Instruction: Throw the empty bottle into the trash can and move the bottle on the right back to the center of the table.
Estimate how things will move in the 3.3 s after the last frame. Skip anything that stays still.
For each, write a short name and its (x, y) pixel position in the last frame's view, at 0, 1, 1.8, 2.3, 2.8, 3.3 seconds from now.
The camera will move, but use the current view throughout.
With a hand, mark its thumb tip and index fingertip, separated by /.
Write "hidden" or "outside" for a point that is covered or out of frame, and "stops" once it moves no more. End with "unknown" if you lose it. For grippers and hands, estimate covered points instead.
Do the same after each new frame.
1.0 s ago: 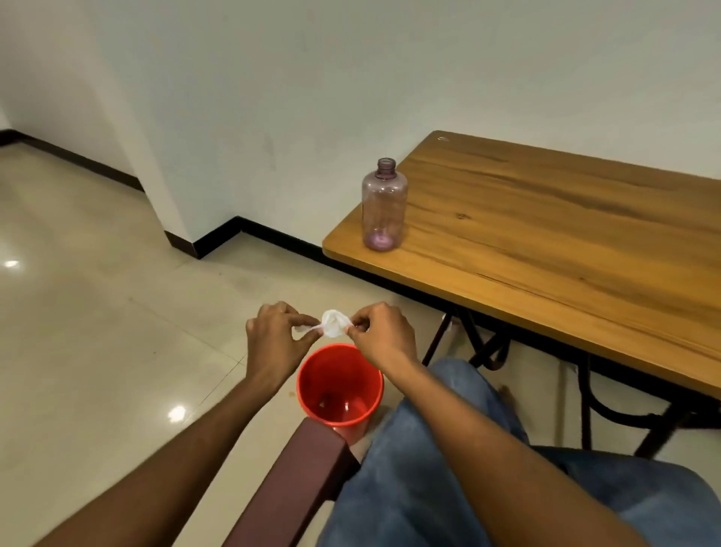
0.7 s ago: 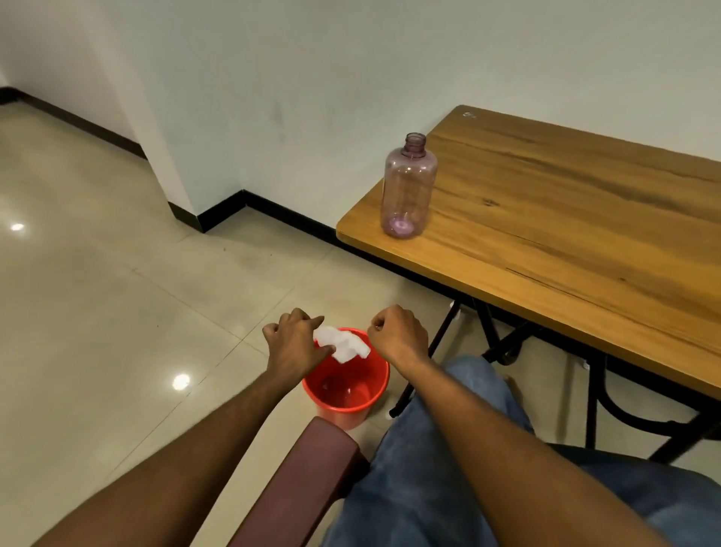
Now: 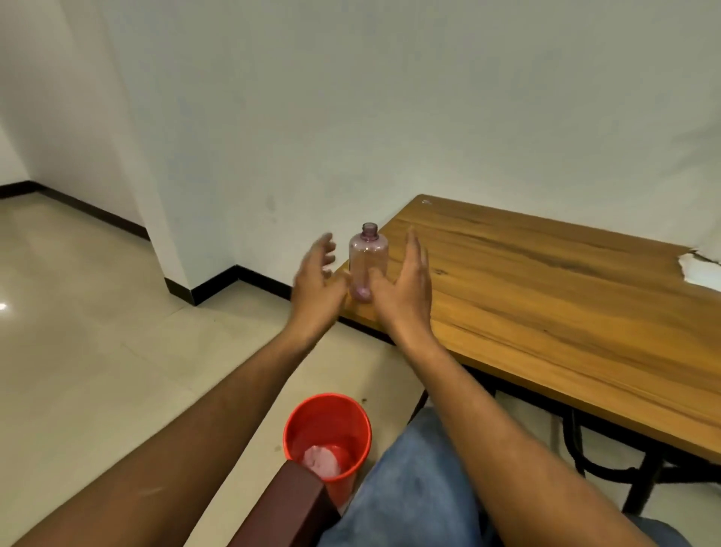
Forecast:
empty clear purple bottle without cap: (368, 263) (318, 392) hidden hidden hidden hidden
clear purple bottle with black pump: hidden hidden hidden outside outside (689, 271)
left hand: (347, 274)/(336, 237) (302, 407)/(305, 377) (283, 349)/(279, 328) (630, 272)/(644, 254) outside (647, 291)/(653, 252)
right hand: (371, 266)/(411, 227) (322, 405)/(321, 370) (334, 385)/(334, 342) outside outside (687, 279)/(693, 250)

